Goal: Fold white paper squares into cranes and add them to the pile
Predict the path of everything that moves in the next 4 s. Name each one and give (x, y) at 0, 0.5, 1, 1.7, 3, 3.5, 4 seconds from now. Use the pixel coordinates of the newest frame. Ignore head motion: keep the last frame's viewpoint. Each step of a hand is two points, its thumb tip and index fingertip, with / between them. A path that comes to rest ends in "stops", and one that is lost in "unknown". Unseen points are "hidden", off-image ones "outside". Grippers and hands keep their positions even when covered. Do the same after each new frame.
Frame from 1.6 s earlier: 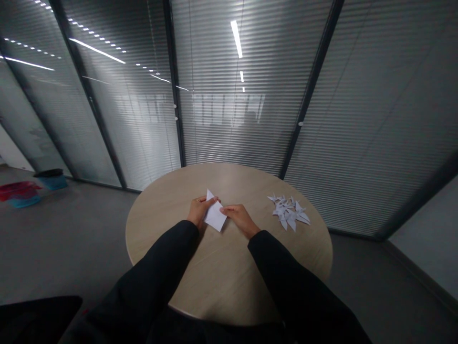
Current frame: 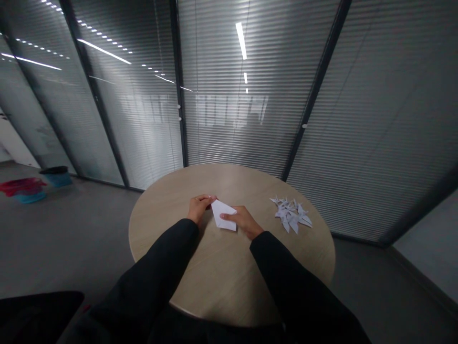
partly folded white paper: (223, 215) (223, 206) (226, 210) (226, 216) (218, 200) (216, 197) (217, 193)
left hand: (217, 197)/(215, 200) (211, 191)/(211, 198) (216, 195)/(215, 200) (225, 215)/(226, 204) (213, 200)/(216, 197) (212, 198)/(216, 193) (211, 195)/(217, 192)
right hand: (220, 216)/(221, 215) (225, 212)/(224, 205) (229, 207)/(228, 198) (227, 208)/(224, 200) (229, 206)/(225, 208) (221, 214)/(219, 214) (223, 209)/(221, 210)

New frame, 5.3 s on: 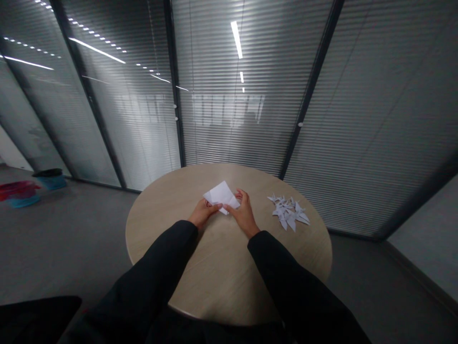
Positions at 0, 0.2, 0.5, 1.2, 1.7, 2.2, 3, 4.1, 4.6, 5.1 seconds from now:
left hand: (224, 205)/(223, 200) (225, 206)/(224, 203) (223, 204)/(221, 201) (216, 196)/(214, 197) (212, 193)/(210, 195) (210, 191)/(210, 194) (208, 191)/(207, 194) (206, 189)/(207, 196) (215, 194)/(215, 201) (215, 193)/(214, 200)
right hand: (225, 205)/(237, 190) (224, 207)/(230, 193) (223, 207)/(226, 201) (224, 206)/(225, 204) stops

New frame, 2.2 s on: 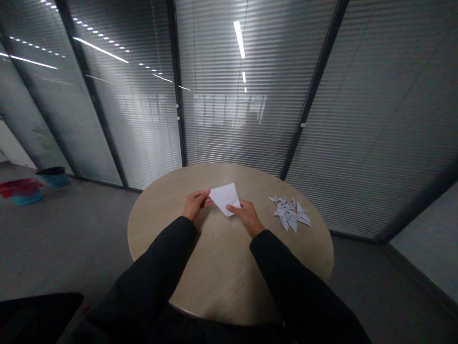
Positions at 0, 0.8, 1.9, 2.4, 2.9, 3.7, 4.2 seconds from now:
left hand: (212, 191)/(211, 193) (210, 190)/(208, 194) (208, 188)/(208, 196) (217, 194)/(216, 200) (216, 193)/(215, 199) (210, 189)/(210, 195) (195, 184)/(196, 191)

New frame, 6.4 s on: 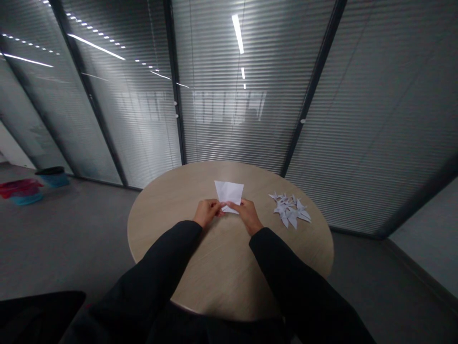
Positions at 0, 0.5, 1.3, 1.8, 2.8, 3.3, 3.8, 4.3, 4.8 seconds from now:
partly folded white paper: (229, 194) (231, 194) (224, 205) (225, 208) (218, 209) (217, 208) (220, 210) stops
left hand: (228, 203)/(223, 211) (230, 205)/(226, 209) (215, 191)/(215, 195) (217, 193)/(217, 198) (214, 191)/(213, 201) (217, 195)/(215, 199) (223, 199)/(221, 198) stops
right hand: (227, 202)/(227, 201) (227, 202)/(227, 201) (221, 212)/(221, 210) (227, 202)/(226, 200) (226, 209)/(217, 198) (228, 211)/(215, 199) (221, 206)/(223, 211) stops

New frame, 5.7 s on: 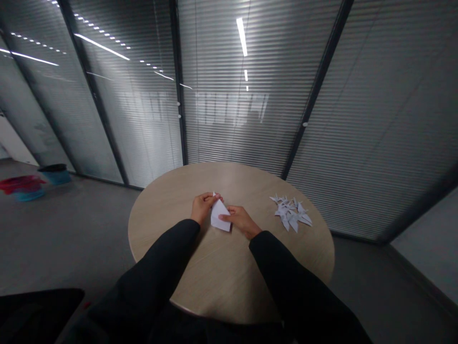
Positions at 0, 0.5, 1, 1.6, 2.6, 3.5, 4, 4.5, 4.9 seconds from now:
left hand: (222, 194)/(220, 197) (217, 191)/(218, 196) (217, 193)/(216, 198) (213, 189)/(218, 199) (216, 194)/(217, 201) (223, 199)/(217, 206) (224, 201)/(219, 205) (225, 203)/(219, 206) (226, 205)/(221, 206)
right hand: (218, 217)/(219, 214) (219, 217)/(220, 214) (219, 219)/(221, 215) (220, 218)/(221, 215) (218, 220)/(218, 216) (218, 218)/(218, 214) (219, 217)/(219, 213) (219, 216)/(219, 214) (224, 208)/(224, 211)

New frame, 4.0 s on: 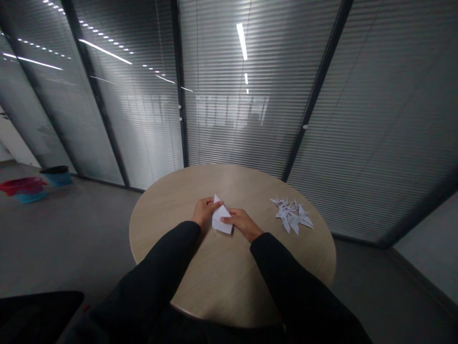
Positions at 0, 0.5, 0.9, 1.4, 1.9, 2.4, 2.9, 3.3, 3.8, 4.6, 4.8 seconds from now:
partly folded white paper: (222, 217) (222, 217) (221, 219) (221, 219) (215, 213) (218, 214) (221, 219) (219, 217) (219, 219) (227, 229) (228, 228)
left hand: (225, 203)/(220, 207) (226, 205)/(220, 208) (227, 207)/(222, 208) (228, 207)/(223, 207) (220, 200)/(215, 203) (221, 201)/(216, 203) (228, 207)/(223, 206) (223, 201)/(218, 200) (214, 196)/(211, 196) (225, 205)/(225, 200) (223, 203)/(223, 199)
right hand: (220, 219)/(219, 215) (219, 218)/(219, 216) (224, 210)/(225, 213) stops

